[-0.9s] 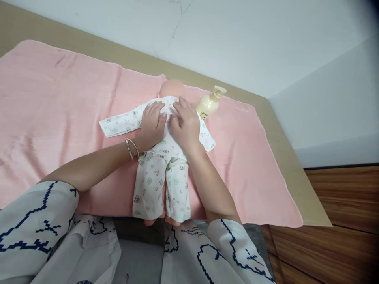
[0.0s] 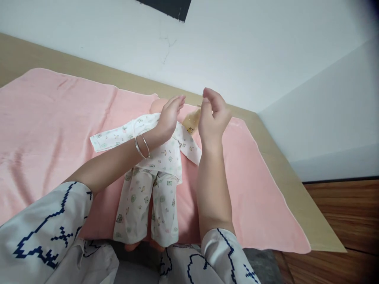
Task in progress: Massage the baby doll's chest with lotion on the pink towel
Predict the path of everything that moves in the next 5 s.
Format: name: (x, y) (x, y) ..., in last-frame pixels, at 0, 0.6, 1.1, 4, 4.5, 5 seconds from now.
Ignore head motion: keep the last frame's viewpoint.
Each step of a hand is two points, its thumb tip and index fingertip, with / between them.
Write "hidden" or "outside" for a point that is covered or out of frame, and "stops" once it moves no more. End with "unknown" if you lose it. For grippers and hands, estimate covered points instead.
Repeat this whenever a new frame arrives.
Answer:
left hand: (178, 96)/(189, 96) (182, 86)/(195, 93) (160, 98)/(180, 106) (154, 133)/(190, 110) (158, 125)/(161, 119) (149, 126)/(156, 118)
right hand: (203, 103)/(198, 89) (193, 116)/(194, 103) (190, 117)/(193, 105) (178, 124)/(171, 101) (159, 127)/(160, 119) (162, 126)/(162, 119)

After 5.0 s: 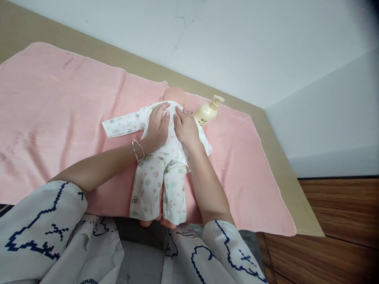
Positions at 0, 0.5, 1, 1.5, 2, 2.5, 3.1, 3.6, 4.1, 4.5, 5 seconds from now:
left hand: (167, 112)/(171, 105) (168, 113)/(170, 106) (171, 121)/(172, 111) (169, 118)/(168, 112) (167, 116)/(168, 108) (165, 115)/(167, 110) (169, 119)/(168, 118) (164, 116)/(161, 121) (167, 117)/(166, 112) (168, 130)/(168, 128) (168, 116)/(168, 112)
right hand: (175, 114)/(175, 107) (173, 114)/(178, 109) (174, 117)/(177, 108) (173, 120)/(174, 112) (171, 123)/(171, 115) (170, 126)/(172, 116) (173, 118)/(176, 109) (170, 124)/(172, 116) (173, 126)/(171, 125) (179, 118)/(176, 114) (174, 124)/(173, 119)

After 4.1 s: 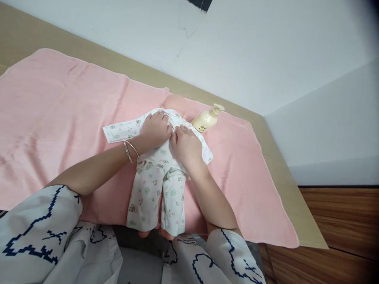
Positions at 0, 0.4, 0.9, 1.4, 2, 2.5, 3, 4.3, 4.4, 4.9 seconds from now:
left hand: (168, 124)/(167, 119) (169, 137)/(169, 134) (169, 123)/(169, 118) (170, 129)/(169, 128) (166, 128)/(165, 125) (169, 125)/(170, 117) (171, 134)/(172, 131) (166, 127)/(170, 123) stops
right hand: (174, 133)/(171, 132) (180, 125)/(177, 121) (175, 131)/(174, 126) (175, 127)/(176, 118) (175, 130)/(170, 126) (174, 133)/(175, 126) (177, 127)/(172, 120) unknown

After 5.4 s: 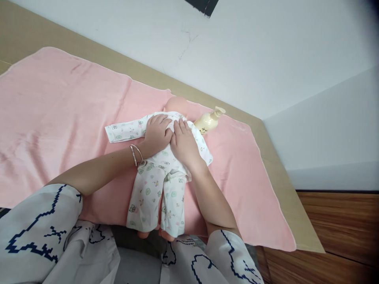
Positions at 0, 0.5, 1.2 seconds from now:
left hand: (168, 128)/(173, 123) (193, 134)/(194, 141) (205, 90)/(215, 97)
right hand: (172, 133)/(175, 121) (208, 130)/(203, 118) (210, 123)/(219, 105)

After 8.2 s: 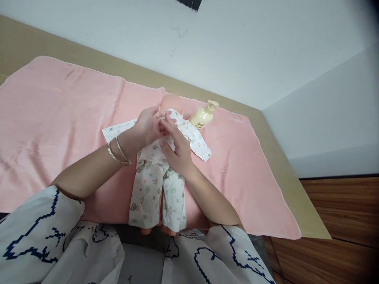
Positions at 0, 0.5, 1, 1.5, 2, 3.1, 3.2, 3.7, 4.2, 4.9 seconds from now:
left hand: (161, 107)/(172, 116) (163, 123)/(168, 120) (162, 125)/(168, 119) (167, 128)/(170, 128) (168, 127)/(170, 126) (167, 126)/(169, 125) (167, 125)/(170, 122) (167, 126)/(167, 128) (165, 123)/(166, 119) (169, 128)/(168, 119)
right hand: (162, 141)/(157, 121) (169, 128)/(176, 118) (170, 127)/(173, 116) (173, 126)/(173, 116) (173, 132)/(171, 123) (177, 125)/(175, 115) (178, 124)/(175, 115) (178, 123)/(173, 115) (180, 124)/(176, 118) (175, 127)/(173, 119)

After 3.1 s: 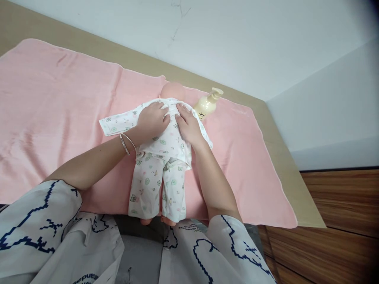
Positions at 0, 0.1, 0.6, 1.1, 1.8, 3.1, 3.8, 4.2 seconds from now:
left hand: (167, 116)/(169, 115) (166, 115)/(169, 112) (166, 116)/(166, 119) (164, 113)/(165, 109) (168, 118)/(168, 109) (168, 118)/(169, 111) (168, 115)/(170, 107) (166, 114)/(167, 112)
right hand: (177, 115)/(175, 105) (178, 114)/(175, 105) (178, 113)/(173, 105) (181, 114)/(176, 108) (175, 117)/(173, 109) (172, 116)/(171, 107) (172, 113)/(174, 104) (170, 120)/(170, 113)

